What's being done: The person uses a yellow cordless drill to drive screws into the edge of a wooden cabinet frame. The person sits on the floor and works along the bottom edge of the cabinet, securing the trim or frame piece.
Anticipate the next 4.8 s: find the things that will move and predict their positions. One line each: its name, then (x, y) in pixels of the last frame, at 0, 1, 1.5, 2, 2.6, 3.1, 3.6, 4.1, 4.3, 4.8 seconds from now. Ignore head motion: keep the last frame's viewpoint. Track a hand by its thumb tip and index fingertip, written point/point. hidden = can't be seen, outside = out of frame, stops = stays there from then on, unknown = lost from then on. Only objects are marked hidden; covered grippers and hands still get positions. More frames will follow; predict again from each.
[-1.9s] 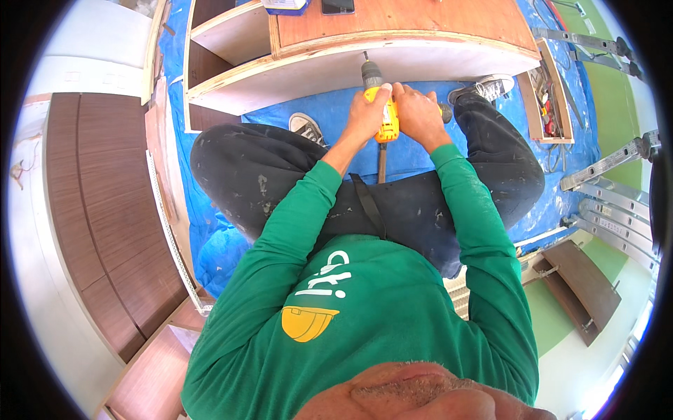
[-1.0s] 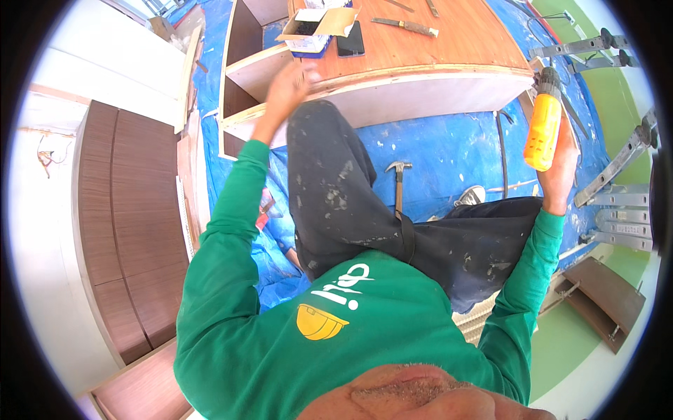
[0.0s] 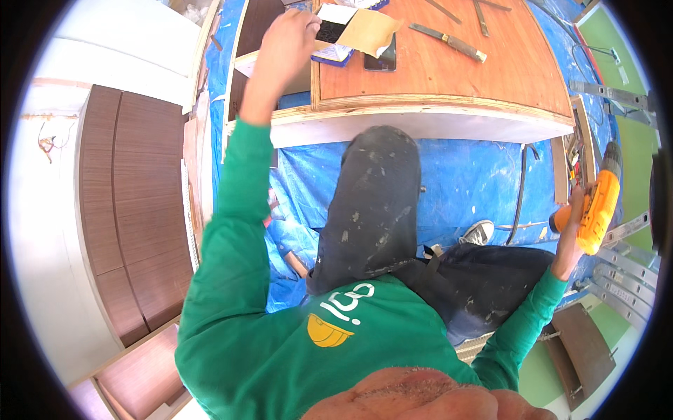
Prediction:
yellow cordless drill: (599, 202) (597, 258) (598, 262) (600, 255) (502, 194) (491, 187) stops
left hand: (317, 24)/(314, 21) (320, 24)/(316, 23) (302, 17)/(309, 10) outside (478, 120)/(479, 116) (476, 114)/(479, 115) (482, 117)/(486, 119) stops
right hand: (578, 189)/(587, 181) (582, 244)/(589, 240) (584, 248)/(590, 243) (585, 236)/(592, 232) (500, 204)/(508, 197) (492, 200)/(500, 188) (491, 199)/(501, 188) (487, 197)/(501, 186) (491, 199)/(500, 190) (493, 199)/(500, 187)

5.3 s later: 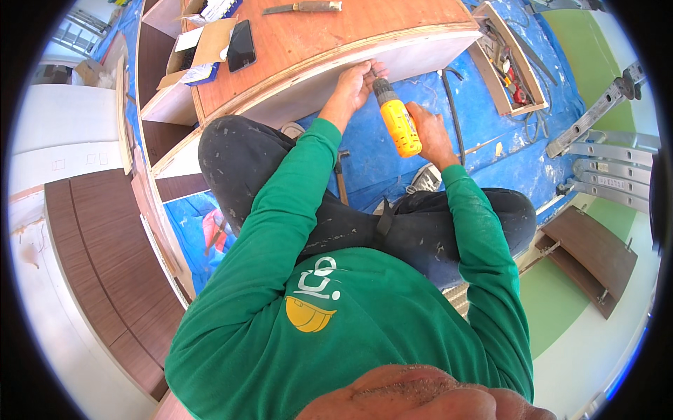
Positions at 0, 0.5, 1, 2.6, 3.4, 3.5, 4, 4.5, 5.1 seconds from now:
yellow cordless drill: (397, 120) (399, 122) (401, 121) (400, 122) (403, 116) (404, 117) (432, 102) (447, 106) (458, 98)
left hand: (368, 61)/(375, 61) (368, 61)/(376, 61) (372, 77)/(393, 85) (405, 96)/(400, 100) (408, 92)/(406, 99) (410, 94)/(407, 101) (181, 42)/(180, 40) (189, 57)/(183, 56) (180, 62)/(179, 63)
right hand: (407, 129)/(408, 114) (410, 122)/(411, 113) (411, 121)/(411, 109) (411, 115)/(408, 104) (416, 110)/(412, 100) (416, 110)/(413, 100) (443, 102)/(445, 93) (460, 108)/(463, 98) (467, 104)/(473, 93)

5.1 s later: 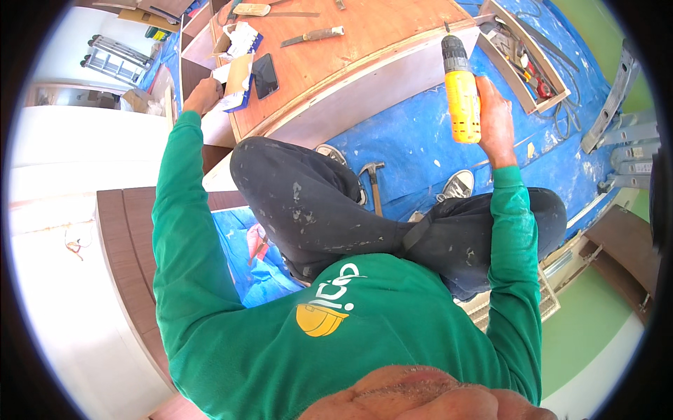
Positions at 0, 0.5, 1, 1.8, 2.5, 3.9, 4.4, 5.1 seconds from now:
yellow cordless drill: (461, 97) (450, 90) (453, 90) (458, 77) (453, 86) (449, 114) (474, 105) (473, 109)
small black screw: hidden hidden hidden hidden (367, 79) (406, 90) (443, 66) (441, 74)
left hand: (218, 93)/(217, 93) (222, 93)/(222, 91) (218, 93)/(218, 94) (325, 58)/(326, 60) (370, 78)/(374, 78) (403, 83)/(409, 87) (429, 65)/(434, 65) (435, 67)/(442, 68)
right hand: (471, 101)/(474, 89) (460, 95)/(463, 82) (458, 95)/(465, 81) (453, 89)/(459, 73) (446, 100)/(456, 87) (450, 119)/(454, 107) (455, 119)/(458, 110) (456, 124)/(458, 117)

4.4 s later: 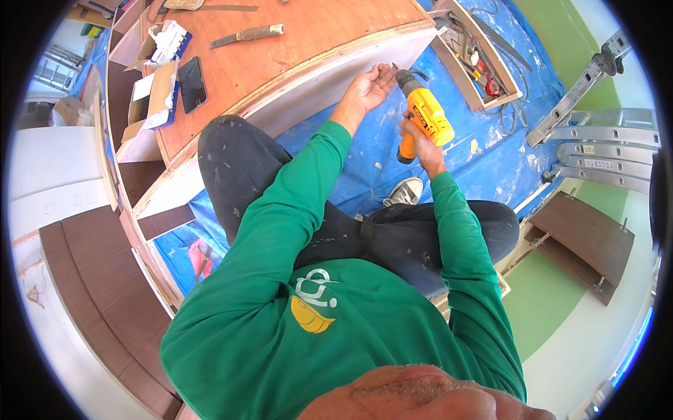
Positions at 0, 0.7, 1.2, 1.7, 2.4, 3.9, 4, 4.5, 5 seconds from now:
yellow cordless drill: (423, 110) (421, 114) (405, 113) (411, 115) (413, 112) stops
small black screw: (390, 66) (386, 73) (379, 59) (377, 64) (378, 58) stops
left hand: (375, 64)/(380, 64) (380, 67)/(389, 68) (380, 59)/(390, 63) (379, 64)/(388, 70) (378, 59)/(386, 63) (384, 62)/(390, 70) (380, 69)/(377, 74) (360, 66)/(374, 31) (358, 65)/(374, 31)
right hand: (402, 125)/(404, 115) (402, 131)/(404, 122) (385, 113)/(386, 108) (389, 112)/(387, 109) (389, 110)/(388, 106) (394, 112)/(395, 104) (393, 112)/(394, 104) stops

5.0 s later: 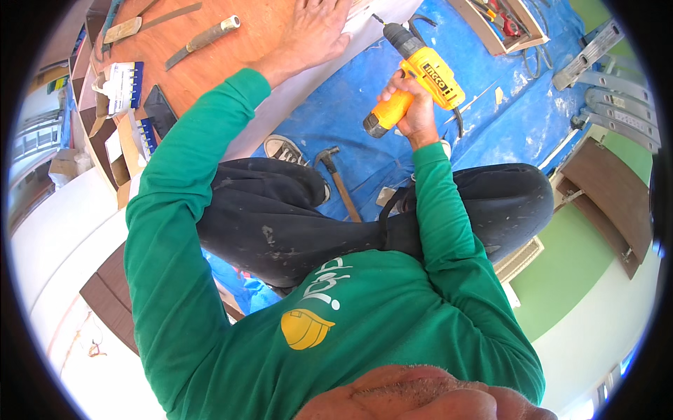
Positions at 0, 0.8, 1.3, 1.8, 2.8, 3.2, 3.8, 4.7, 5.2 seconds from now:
yellow cordless drill: (426, 73) (447, 104) (429, 114) (402, 121) (363, 121) (378, 136) (387, 123) (395, 120) (415, 126)
left hand: (347, 34)/outside (295, 76)/(296, 28) (192, 223)/(182, 194) (239, 217)/(216, 194) (223, 203)/(199, 179) (126, 219)/(119, 207) (127, 140)/(126, 138) (123, 140)/(115, 142) (115, 155)/(114, 153)
right hand: (401, 80)/(398, 74) (421, 102)/(418, 92) (402, 114)/(406, 106) (387, 126)/(395, 119) (361, 135)/(384, 131) (382, 150)/(402, 137) (379, 142)/(399, 136) (374, 125)/(378, 123) (392, 128)/(395, 125)

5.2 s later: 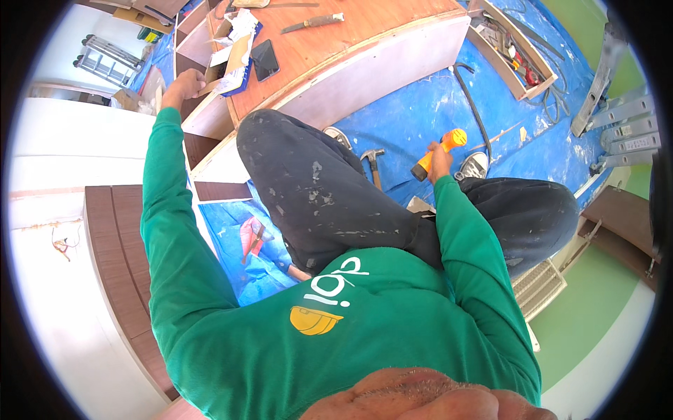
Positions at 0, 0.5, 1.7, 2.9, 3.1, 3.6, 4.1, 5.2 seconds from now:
yellow cordless drill: (447, 145) (437, 142) (440, 141) (432, 125) (429, 123) (424, 121) (422, 122) (437, 118)
left hand: (198, 84)/(196, 84) (349, 54)/(350, 54) (361, 61)/(360, 61) (365, 66)/(364, 67) (368, 65)/(368, 69) (366, 68)/(366, 68) (365, 69)/(365, 69) (396, 91)/(396, 90)
right hand: (428, 143)/(430, 144) (420, 142)/(424, 143) (424, 145)/(429, 144) (416, 135)/(422, 129) (414, 134)/(419, 127) (409, 133)/(414, 128) (407, 133)/(411, 128) (418, 122)/(419, 119)

